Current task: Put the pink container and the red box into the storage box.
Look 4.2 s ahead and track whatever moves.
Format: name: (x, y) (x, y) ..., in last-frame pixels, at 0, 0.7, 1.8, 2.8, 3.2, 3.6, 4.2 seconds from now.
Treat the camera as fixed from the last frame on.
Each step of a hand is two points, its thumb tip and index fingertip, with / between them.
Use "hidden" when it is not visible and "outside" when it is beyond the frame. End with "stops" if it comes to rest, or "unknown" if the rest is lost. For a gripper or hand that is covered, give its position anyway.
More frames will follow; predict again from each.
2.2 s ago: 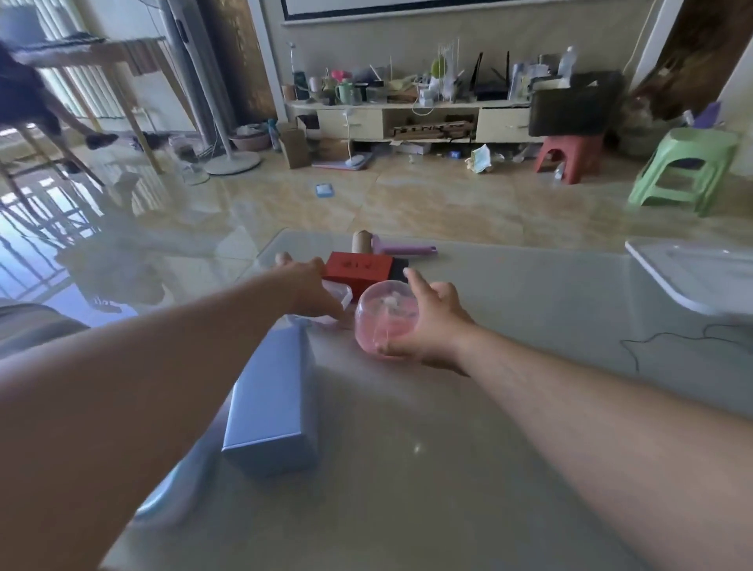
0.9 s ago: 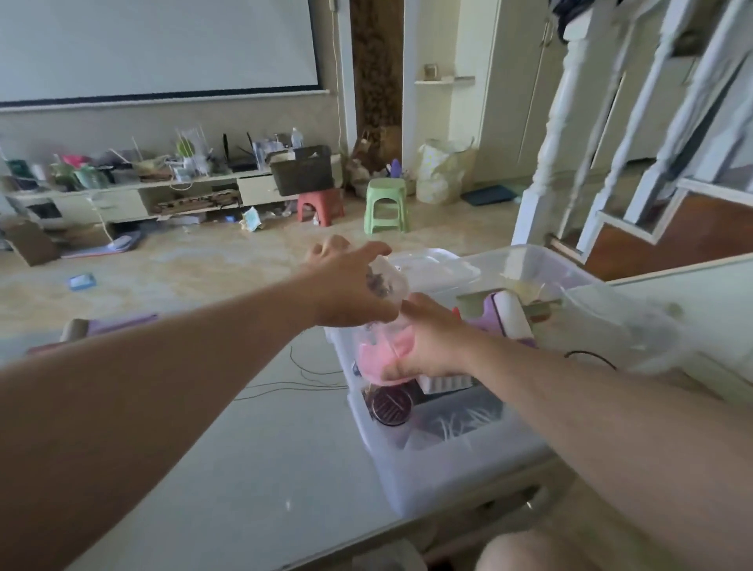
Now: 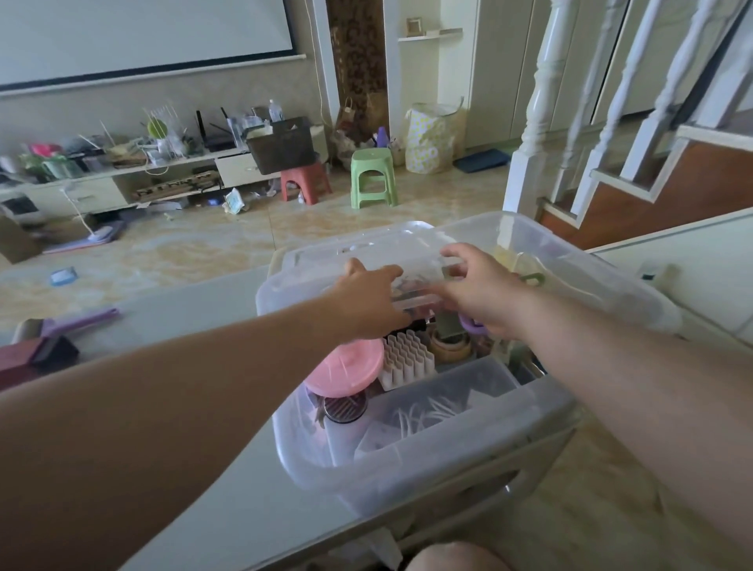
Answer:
small clear plastic box: (420, 284) (395, 299) hidden hidden hidden hidden (398, 289)
red box with black end: (32, 361) (32, 361) (12, 363) (20, 372) (306, 285) (442, 314) (497, 321)
purple lint roller with brown roll: (49, 327) (49, 327) (49, 327) (113, 287) (470, 218) (485, 254) (488, 256)
left hand: (419, 311)/(400, 270) (376, 317)/(371, 279) (35, 382)/(34, 318) (46, 418)/(76, 339) (317, 338)/(324, 246) (445, 342)/(433, 285) (488, 353)/(478, 284)
right hand: (424, 283)/(437, 251) (445, 310)/(406, 266) (113, 360)/(85, 324) (134, 313)/(142, 309) (516, 248)/(522, 258) (509, 269)/(513, 260) (518, 255)/(507, 255)

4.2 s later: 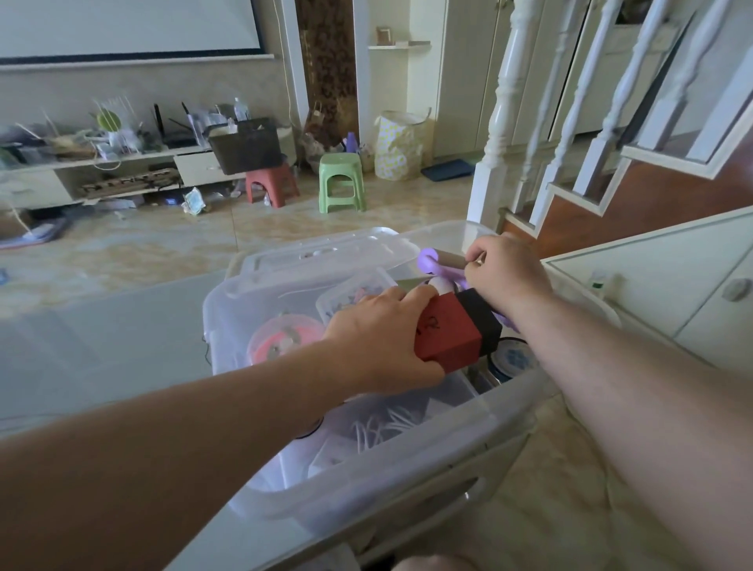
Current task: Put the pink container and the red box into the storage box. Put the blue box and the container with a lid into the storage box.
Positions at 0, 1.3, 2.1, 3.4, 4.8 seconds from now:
red box with black end: (451, 332) (506, 309) (511, 295) stops
blue rectangular box: outside outside outside outside (411, 386)
left hand: (443, 363)/(435, 293) (450, 326)/(496, 307) outside outside (259, 383)/(289, 363)
right hand: (475, 265)/(465, 264) (491, 306)/(484, 268) (89, 388)/(100, 315) (13, 424)/outside (420, 371)/(375, 333)

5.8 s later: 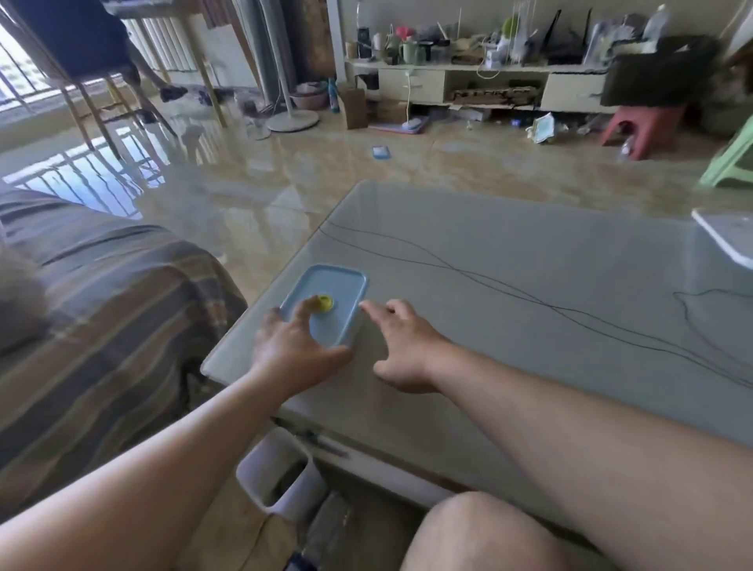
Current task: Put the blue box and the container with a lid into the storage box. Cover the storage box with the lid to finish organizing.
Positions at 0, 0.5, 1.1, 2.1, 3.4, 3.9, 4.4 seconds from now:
container with light blue lid: (320, 306) (516, 355) outside outside (556, 343) stops
large translucent storage box: outside outside outside outside (634, 396) (612, 358) (586, 369)
left hand: (353, 350)/(323, 298) (484, 408)/(519, 341) unknown
right hand: (378, 364)/(362, 298) (560, 405)/(549, 309) outside outside outside outside outside

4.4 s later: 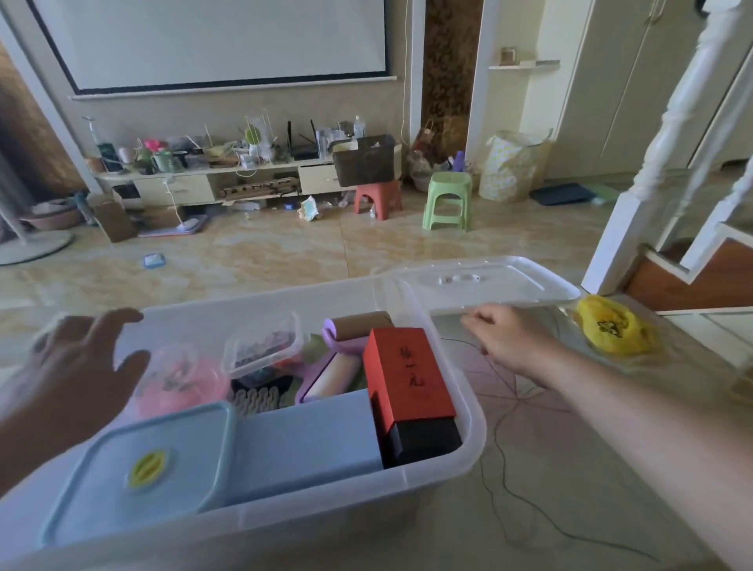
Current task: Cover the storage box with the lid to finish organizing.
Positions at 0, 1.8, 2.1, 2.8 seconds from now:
white storage box lid with handle: (471, 283) (359, 268) (271, 327) (304, 343)
left hand: (148, 354)/(133, 321) outside outside/(5, 433) (86, 386)/(94, 423)
right hand: (465, 318)/(469, 335) (736, 123)/(718, 169) (431, 319)/(439, 250) (430, 325)/(442, 317)

